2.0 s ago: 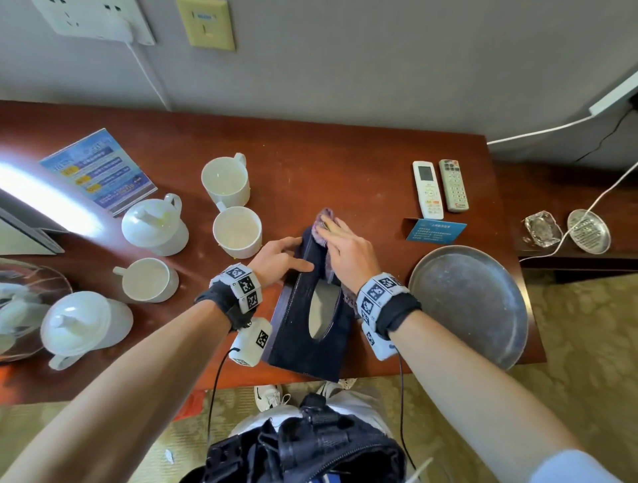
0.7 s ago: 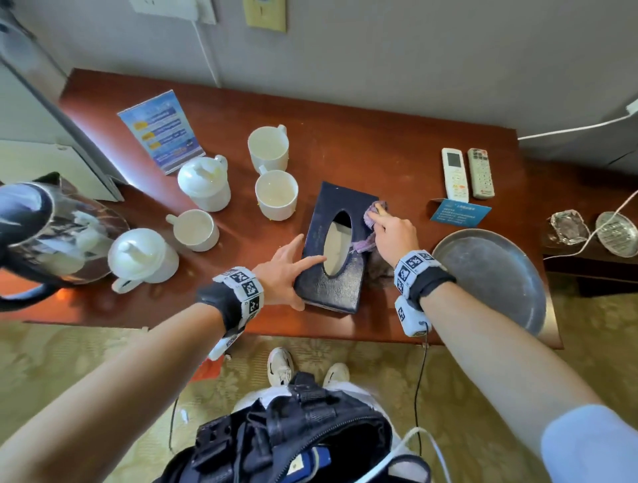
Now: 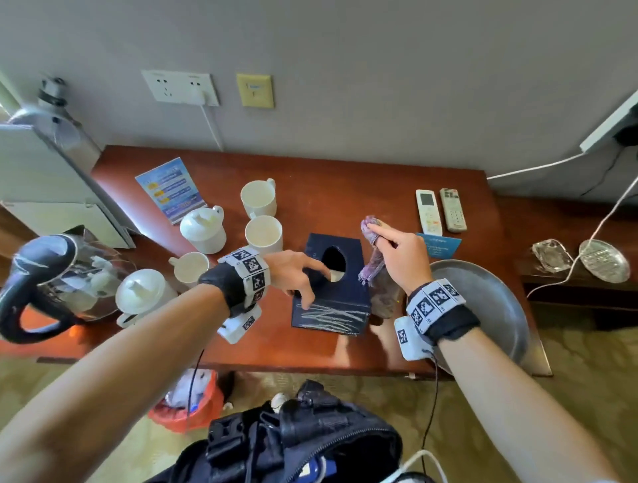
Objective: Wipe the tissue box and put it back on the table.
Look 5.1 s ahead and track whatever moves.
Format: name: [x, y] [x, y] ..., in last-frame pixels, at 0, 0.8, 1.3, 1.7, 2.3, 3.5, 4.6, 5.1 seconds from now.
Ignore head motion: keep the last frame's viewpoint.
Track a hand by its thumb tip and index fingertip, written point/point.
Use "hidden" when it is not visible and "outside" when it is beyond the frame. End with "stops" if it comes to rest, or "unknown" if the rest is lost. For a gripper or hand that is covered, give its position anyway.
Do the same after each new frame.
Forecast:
dark blue tissue box: [333, 284] [343, 229] [335, 232] [336, 230] [337, 230] [330, 228] [339, 230] [341, 229]
purple patterned cloth: [377, 267] [377, 250] [381, 207] [356, 189] [370, 235] [349, 197] [364, 241] [375, 242]
left hand: [308, 303]/[330, 279] [331, 226]/[327, 203] [325, 233]/[315, 198] [328, 230]/[315, 191] [327, 229]/[317, 189] [326, 228]/[314, 188] [332, 234]/[318, 197] [332, 233]/[316, 196]
right hand: [380, 236]/[367, 225] [377, 196]/[364, 181] [336, 206]/[329, 195] [355, 205]/[343, 198] [361, 193]/[353, 172] [347, 215]/[325, 189] [383, 202]/[363, 178] [392, 213]/[375, 183]

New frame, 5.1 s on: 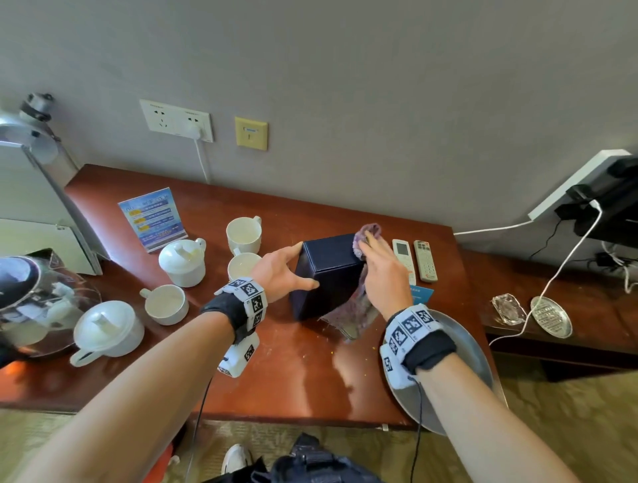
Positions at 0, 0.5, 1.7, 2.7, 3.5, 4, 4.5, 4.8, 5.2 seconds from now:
dark blue tissue box: [328, 276] [325, 277] [327, 278] [324, 314] [326, 334] stops
purple patterned cloth: [360, 291] [357, 271] [338, 265] [413, 339] [397, 351] [392, 345] [360, 338] [356, 338] [355, 335]
left hand: [319, 280]/[305, 241] [319, 280]/[306, 238] [319, 283]/[310, 245] [370, 357]/[376, 309] [377, 370]/[375, 340] [375, 320]/[383, 326] [333, 326]/[329, 321] [306, 334]/[302, 304] [308, 330]/[305, 298]
right hand: [377, 265]/[363, 236] [369, 267]/[349, 239] [354, 278]/[333, 248] [432, 315]/[420, 296] [410, 323]/[406, 308] [396, 327]/[393, 305] [358, 357]/[368, 323] [357, 356]/[370, 324] [354, 349]/[366, 324]

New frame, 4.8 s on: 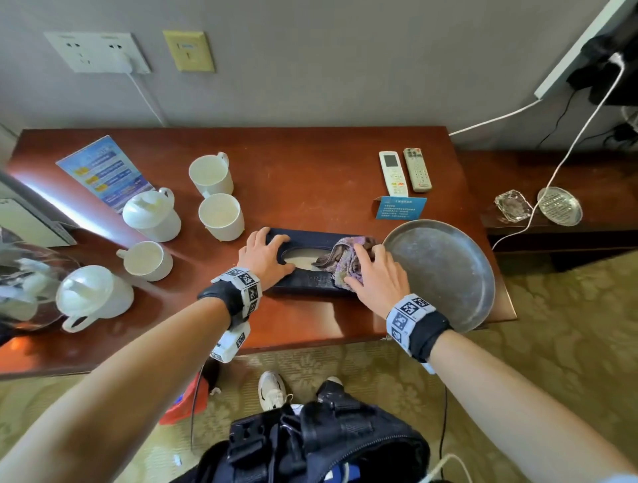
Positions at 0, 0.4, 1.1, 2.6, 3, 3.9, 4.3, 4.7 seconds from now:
dark blue tissue box: [312, 261] [315, 260] [312, 264] [391, 123] [399, 116] [400, 129] stops
purple patterned cloth: [344, 259] [344, 256] [346, 253] [443, 157] [442, 165] [435, 171] stops
left hand: [293, 264]/[285, 235] [295, 259]/[287, 229] [287, 257]/[286, 231] [369, 116]/[362, 95] [379, 108]/[371, 90] [382, 117]/[377, 99] [392, 137]/[381, 109] [394, 138]/[384, 109]
right hand: [347, 276]/[358, 243] [344, 270]/[354, 243] [355, 261]/[349, 242] [453, 129]/[450, 139] [452, 138]/[448, 151] [442, 148]/[439, 160] stops

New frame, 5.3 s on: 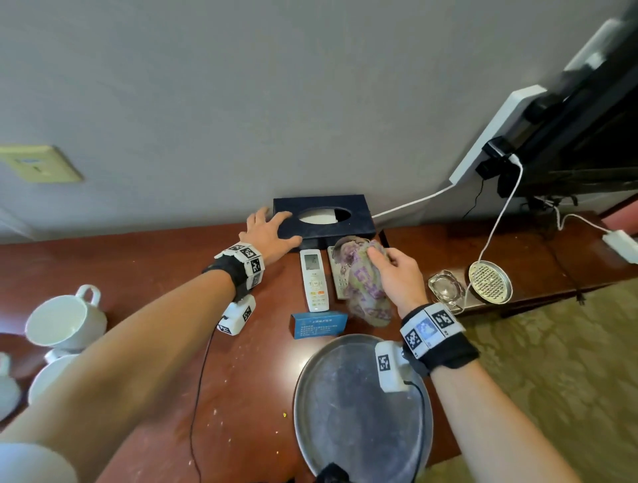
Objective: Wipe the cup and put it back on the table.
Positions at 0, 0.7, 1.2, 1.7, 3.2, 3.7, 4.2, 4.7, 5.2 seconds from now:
purple patterned cloth: [363, 279] [244, 346] [134, 406] [135, 421] [147, 406] [161, 396] [159, 389] [162, 390] [182, 410]
white cup with handle: [52, 378] [52, 378] [52, 378] [66, 388] [142, 407] [154, 402] [149, 402] [153, 417] [160, 425]
left hand: [298, 237]/[289, 211] [168, 317]/[156, 277] [33, 400]/[12, 352] [73, 419]/[44, 368] [139, 433]/[126, 369] [148, 431]/[134, 369] [136, 423]/[134, 374] [141, 451]/[144, 387] [155, 449]/[146, 394]
right hand: [369, 244]/[365, 254] [246, 302]/[252, 315] [136, 354]/[159, 382] [139, 370]/[167, 392] [137, 398]/[141, 377] [146, 394]/[160, 372] [153, 391]/[153, 371] [155, 398]/[162, 372] [164, 431]/[166, 397]

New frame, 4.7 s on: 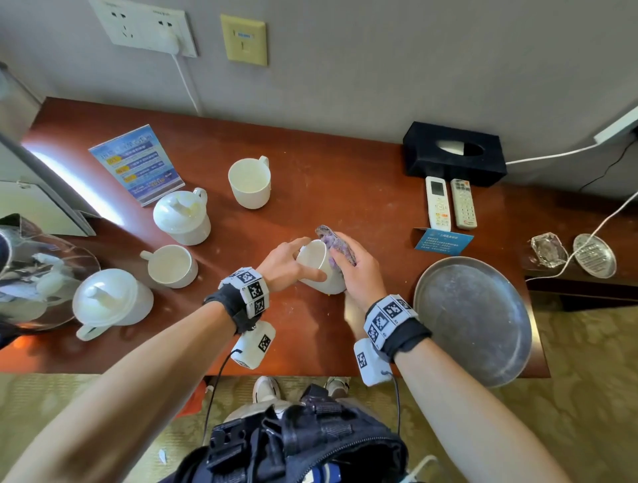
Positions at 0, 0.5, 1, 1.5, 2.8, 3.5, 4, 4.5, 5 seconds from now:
purple patterned cloth: [337, 245] [345, 266] [341, 270] [341, 262] [353, 269] [344, 260] [347, 266] [346, 261] [341, 252]
white cup with handle: [320, 266] [314, 278] [310, 280] [320, 278] [323, 274] [322, 275] [322, 275] [323, 266] [315, 267]
left hand: [328, 279]/[313, 243] [323, 288]/[304, 254] [319, 291]/[298, 255] [323, 293]/[305, 261] [327, 283]/[308, 262] [328, 286]/[309, 265] [326, 285]/[307, 271] [318, 289]/[317, 233] [325, 281]/[307, 248]
right hand: [335, 248]/[335, 233] [331, 277]/[331, 254] [326, 288]/[323, 259] [329, 265]/[331, 250] [350, 272]/[353, 257] [337, 251]/[329, 242] [342, 257]/[339, 246] [343, 248]/[340, 238] [329, 252]/[327, 239]

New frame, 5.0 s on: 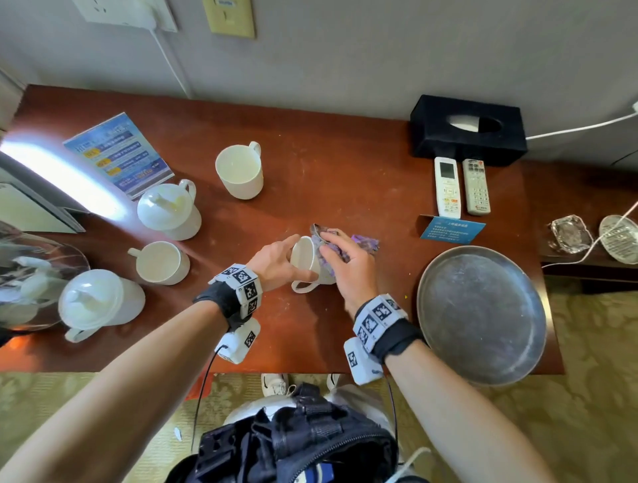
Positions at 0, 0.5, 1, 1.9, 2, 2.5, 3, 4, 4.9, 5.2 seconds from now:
purple patterned cloth: [337, 246] [339, 244] [339, 247] [336, 243] [338, 243] [342, 234] [336, 231] [340, 230] [337, 238] [338, 241]
white cup with handle: [310, 262] [310, 259] [312, 260] [316, 256] [317, 255] [320, 249] [317, 243] [320, 255] [317, 256] [319, 264]
left hand: [320, 277]/[303, 241] [319, 267]/[305, 245] [322, 267]/[306, 247] [321, 271]/[304, 245] [320, 271]/[303, 228] [327, 251]/[301, 226] [324, 240]/[298, 225] [323, 265]/[302, 224] [327, 268]/[306, 232] [328, 263]/[311, 250]
right hand: [324, 247]/[322, 232] [326, 246]/[321, 233] [326, 248]/[323, 231] [332, 234]/[328, 219] [337, 233]/[333, 220] [345, 225]/[343, 212] [340, 221]/[334, 208] [337, 226]/[329, 216] [332, 234]/[321, 221] [331, 243]/[322, 225]

